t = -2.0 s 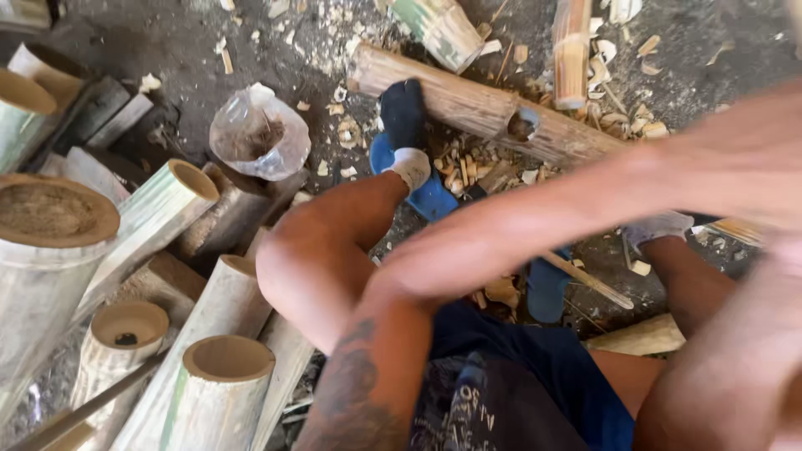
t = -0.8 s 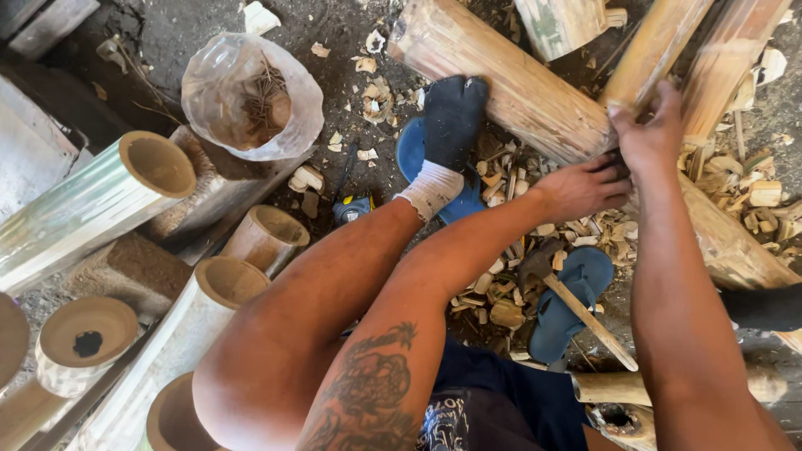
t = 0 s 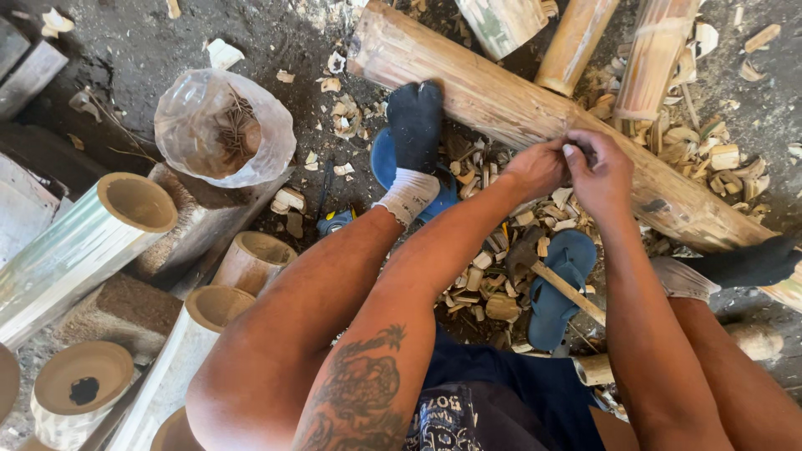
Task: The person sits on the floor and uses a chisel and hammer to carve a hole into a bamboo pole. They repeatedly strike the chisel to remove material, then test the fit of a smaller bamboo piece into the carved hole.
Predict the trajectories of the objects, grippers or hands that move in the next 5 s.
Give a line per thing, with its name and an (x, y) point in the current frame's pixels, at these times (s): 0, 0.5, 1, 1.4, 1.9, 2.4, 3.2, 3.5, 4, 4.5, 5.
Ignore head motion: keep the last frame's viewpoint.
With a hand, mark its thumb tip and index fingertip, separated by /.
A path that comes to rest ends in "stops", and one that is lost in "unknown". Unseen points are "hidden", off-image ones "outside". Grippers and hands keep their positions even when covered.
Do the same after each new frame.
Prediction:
long bamboo pole with a carved hole: (652, 192) (673, 193) (612, 157) (573, 150) (522, 141) (464, 131) (470, 135) (471, 144) (465, 135) stops
yellow pencil: hidden (510, 239) (510, 239) (510, 239) (510, 239) (510, 239) hidden hidden (500, 257) (643, 267) (615, 231)
left hand: (560, 174)/(565, 163) (540, 159)/(555, 148) (525, 128)/(531, 105) (562, 171)/(617, 152) (504, 156)/(566, 135) (494, 191)/(538, 135) (550, 194)/(568, 155) (532, 201)/(549, 167) (532, 183)/(548, 156) (528, 178)/(558, 146) (524, 190)/(565, 147)
right hand: (568, 147)/(572, 131) (591, 174)/(612, 148) (607, 202)/(635, 157) (602, 213)/(641, 166) (598, 220)/(637, 165) (545, 203)/(576, 146) (509, 251)/(509, 242) (501, 240)/(502, 239) (500, 244)/(501, 231) (607, 220)/(609, 213) (586, 201)/(596, 206)

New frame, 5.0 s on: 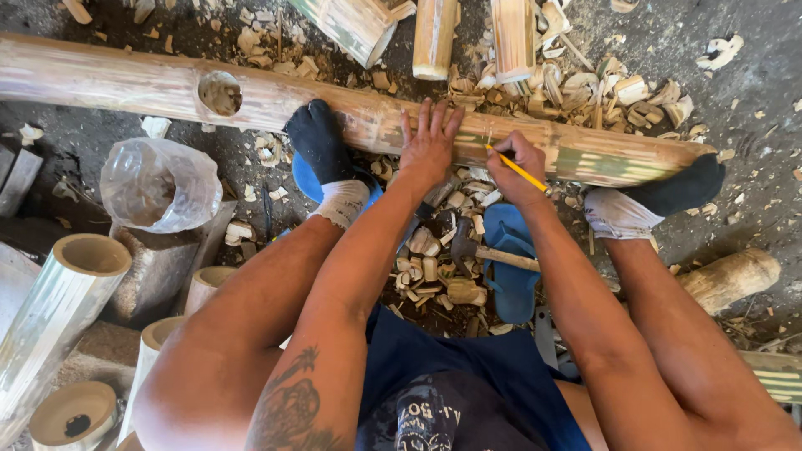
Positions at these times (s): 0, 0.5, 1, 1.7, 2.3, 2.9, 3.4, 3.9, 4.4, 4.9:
short orange-brown bamboo piece: (513, 38) (513, 38) outside (605, 58) (646, 115) (643, 185) (690, 175) (685, 174) (680, 183) (648, 186)
yellow pencil: (518, 170) (513, 171) (539, 79) (625, 228) (534, 206) (521, 199) (512, 195) (513, 197) (509, 196) (501, 196)
left hand: (437, 157)/(459, 106) (440, 153)/(457, 103) (508, 106)/(508, 76) (577, 86)/(548, 80) (687, 175)/(681, 15) (618, 214)/(646, 79) (627, 205)/(648, 77) (627, 206)/(636, 83) (623, 209)/(636, 87) (612, 211)/(622, 84)
right hand: (490, 151)/(499, 152) (486, 156)/(493, 158) (521, 66)/(552, 52) (568, 186)/(587, 167) (505, 176)/(534, 134) (491, 160)/(507, 127) (502, 160)/(519, 131) (502, 159)/(516, 132) (505, 155)/(515, 132) (506, 149)/(514, 130)

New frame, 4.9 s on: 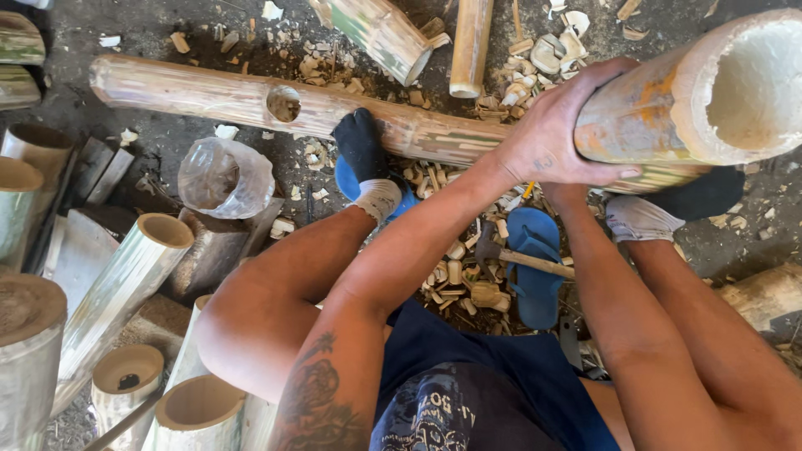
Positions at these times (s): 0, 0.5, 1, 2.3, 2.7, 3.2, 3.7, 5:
short orange-brown bamboo piece: (645, 115) (676, 102) (699, 102) (720, 73) (671, 84) (665, 27) outside outside
yellow pencil: (529, 190) (531, 226) hidden hidden hidden (520, 100) hidden (468, 250)
claw hammer with wooden handle: (536, 263) (536, 263) (536, 263) (536, 263) (536, 263) (536, 263) (536, 263) (604, 234)
left hand: (628, 176)/(628, 62) (625, 168)/(622, 61) (619, 179)/(626, 72) (626, 170)/(631, 63) (636, 158)/(633, 44) (657, 122)/outside (650, 42)/outside (528, 77)/(488, 74)
right hand: (534, 157)/(542, 141) (523, 205)/(528, 198) (487, 185)/(497, 177) (556, 168)/(566, 152) (565, 151)/(573, 139) (563, 72)/(567, 69) (550, 88)/(550, 97) (504, 255)/(507, 235)

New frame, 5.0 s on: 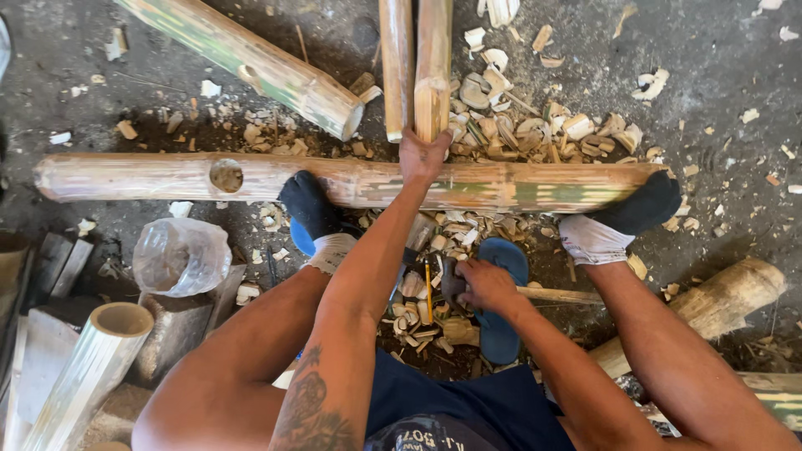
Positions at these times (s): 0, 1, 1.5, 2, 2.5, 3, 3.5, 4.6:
short orange-brown bamboo piece: (434, 63) (391, 101) stops
claw hammer with wooden handle: (524, 292) (475, 271) (483, 264) (497, 278) (505, 271) (502, 267) (505, 253) (370, 225)
chisel with thick wooden handle: (415, 241) (390, 252) (378, 258) (389, 231) (402, 182) (391, 186) (401, 190) (401, 194)
left hand: (450, 132)/(416, 131) (419, 257)/(415, 233) (415, 243)/(394, 218) (419, 221)/(392, 178) (433, 152)/(424, 136) (425, 155)/(418, 146) (452, 165)/(451, 155) (456, 151)/(446, 141)
right hand: (464, 299)/(464, 278) (469, 217)/(473, 218) (477, 204)/(484, 203) (485, 224)/(491, 220) (499, 226)/(500, 217) (500, 228)/(496, 221) (503, 213)/(507, 187) (436, 207)/(453, 171)

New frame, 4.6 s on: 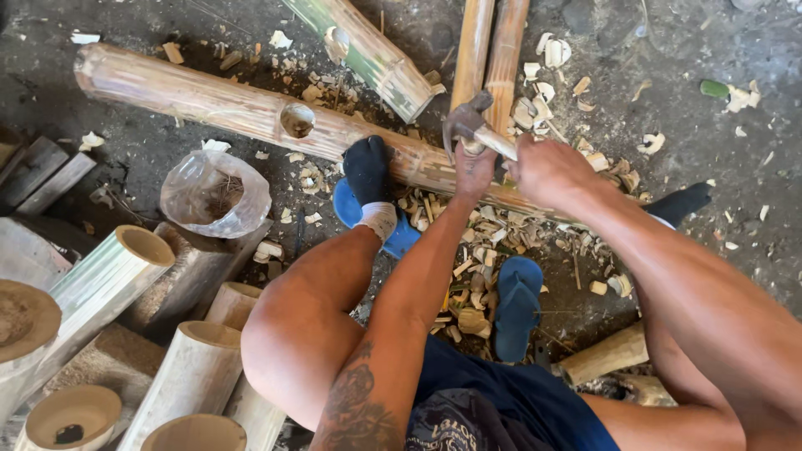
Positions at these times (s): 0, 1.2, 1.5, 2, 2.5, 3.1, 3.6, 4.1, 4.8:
claw hammer with wooden handle: (499, 143) (463, 124) (483, 100) (542, 214) (539, 248) (535, 256) (546, 256) (761, 289) (763, 321)
chisel with thick wooden handle: (472, 153) (458, 150) (457, 139) (451, 140) (459, 134) (510, 130) (539, 117) (587, 158) (589, 197)
left hand: (497, 143)/(490, 133) (482, 145)/(481, 138) (479, 134)/(478, 127) (462, 125)/(464, 126) (465, 118)/(469, 125) (533, 127)/(527, 131) (561, 99)/(548, 75) (602, 180)/(612, 140) (582, 217)/(597, 194)
right hand: (513, 165)/(528, 141) (493, 146)/(501, 123) (508, 130)/(515, 118) (524, 203)/(531, 206) (527, 231)/(531, 235) (526, 237)/(527, 245) (536, 239)/(536, 246) (756, 287)/(737, 289) (781, 275)/(768, 274)

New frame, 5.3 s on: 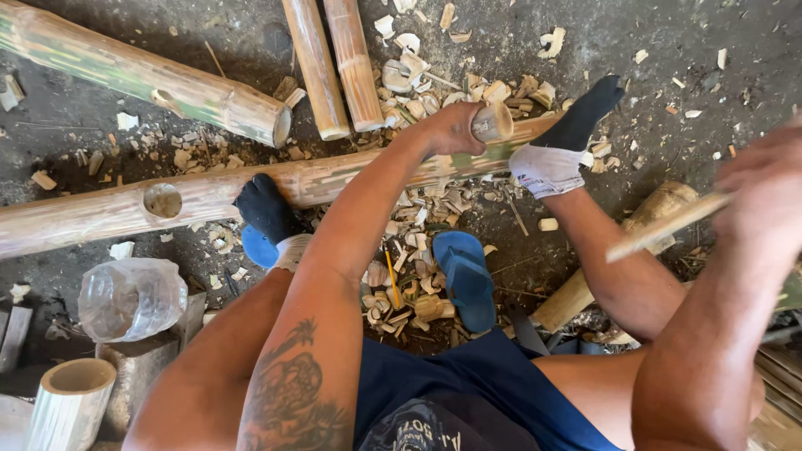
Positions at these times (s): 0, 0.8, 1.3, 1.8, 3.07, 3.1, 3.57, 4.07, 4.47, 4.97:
claw hammer with wooden handle: (714, 203) (507, 187) (504, 202) (497, 202) (457, 53) (452, 41) (269, 69) (269, 53) (340, 119) (335, 120)
chisel with thick wooden handle: (481, 127) (481, 122) (461, 110) (350, 100) (365, 114) (364, 116) (354, 125) (353, 113) (352, 123) (353, 124)
left hand: (483, 156)/(489, 118) (478, 155)/(489, 114) (472, 133)/(460, 85) (364, 80)/(353, 65) (390, 106)/(379, 96) (388, 107)/(377, 98) (373, 115)/(363, 106) (371, 99)/(365, 93) (369, 105)/(356, 92) (366, 105)/(360, 102)
right hand: (725, 147)/(735, 129) (506, 183)/(508, 180) (492, 200)/(494, 195) (478, 201)/(486, 193) (475, 94)/(473, 86) (465, 90)/(461, 73) (329, 108)/(326, 71) (334, 85)/(333, 55) (364, 136)/(365, 110) (361, 128)/(356, 102)

